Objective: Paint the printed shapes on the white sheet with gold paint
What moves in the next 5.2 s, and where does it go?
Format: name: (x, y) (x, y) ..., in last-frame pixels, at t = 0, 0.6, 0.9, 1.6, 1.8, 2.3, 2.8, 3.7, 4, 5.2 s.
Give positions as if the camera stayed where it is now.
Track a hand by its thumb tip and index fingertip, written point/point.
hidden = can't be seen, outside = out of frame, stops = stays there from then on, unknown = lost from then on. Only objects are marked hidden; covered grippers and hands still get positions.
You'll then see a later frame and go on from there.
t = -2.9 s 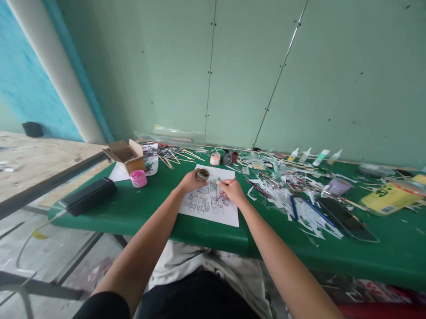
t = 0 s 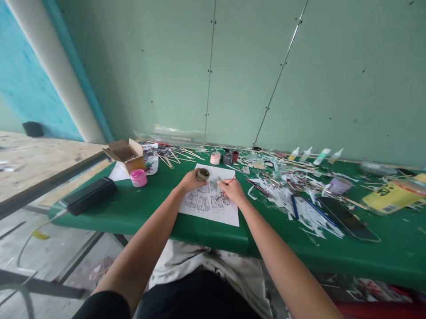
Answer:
right hand: (217, 181)/(225, 191) (217, 180)/(224, 190) (217, 180)/(224, 190) (218, 180)/(224, 190) (217, 181)/(224, 190) (217, 180)/(225, 190) (217, 181)/(225, 190) (233, 168)/(230, 182) (231, 169)/(226, 179) (237, 166)/(234, 176)

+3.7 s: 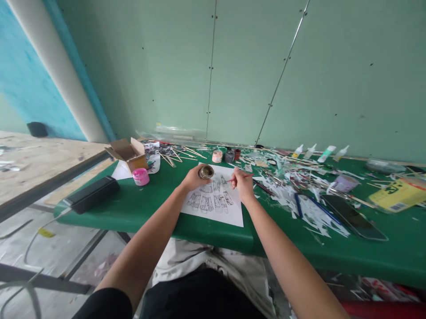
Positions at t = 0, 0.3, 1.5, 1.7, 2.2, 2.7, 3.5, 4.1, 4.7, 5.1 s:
thin red paintbrush: (236, 179) (228, 177) (231, 174) (229, 177) (227, 176) (233, 178) (230, 185) (228, 186) stops
left hand: (211, 182)/(209, 168) (211, 184)/(213, 169) (211, 183)/(210, 169) (212, 182)/(209, 169) (211, 185)/(211, 170) (210, 184)/(208, 171) (206, 182)/(201, 172) stops
right hand: (235, 166)/(233, 180) (233, 167)/(228, 177) (239, 164)/(236, 174) (236, 164)/(237, 177) (232, 166)/(231, 176) (231, 169)/(231, 172) (228, 169)/(232, 183) (224, 172)/(229, 185) stops

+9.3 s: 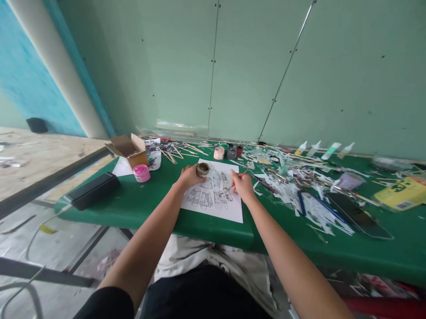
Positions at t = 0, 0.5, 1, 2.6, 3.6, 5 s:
left hand: (206, 180)/(201, 167) (207, 182)/(203, 168) (207, 180)/(203, 167) (207, 183)/(195, 160) unknown
right hand: (229, 170)/(232, 184) (224, 176)/(231, 189) (222, 179)/(230, 191) stops

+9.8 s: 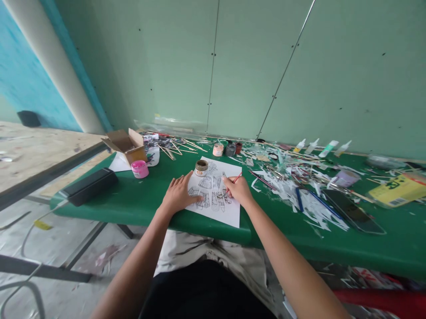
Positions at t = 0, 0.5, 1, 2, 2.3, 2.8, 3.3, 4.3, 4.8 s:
small open jar of gold paint: (201, 167) (201, 167) (201, 167) (201, 167) (201, 167) (201, 167) (201, 167) (204, 168) (210, 174)
left hand: (201, 198)/(193, 172) (201, 198)/(192, 172) (201, 198)/(192, 172) (201, 198)/(191, 172) (200, 198)/(191, 172) (201, 198)/(192, 172) (201, 198)/(192, 173) (204, 176)/(204, 163) (209, 181)/(213, 166)
right hand: (221, 177)/(228, 189) (221, 177)/(228, 189) (220, 177)/(228, 189) (220, 176)/(227, 189) (221, 177)/(228, 189) (220, 177)/(228, 190) (221, 176)/(228, 189) (243, 165)/(235, 176) (225, 172)/(221, 177)

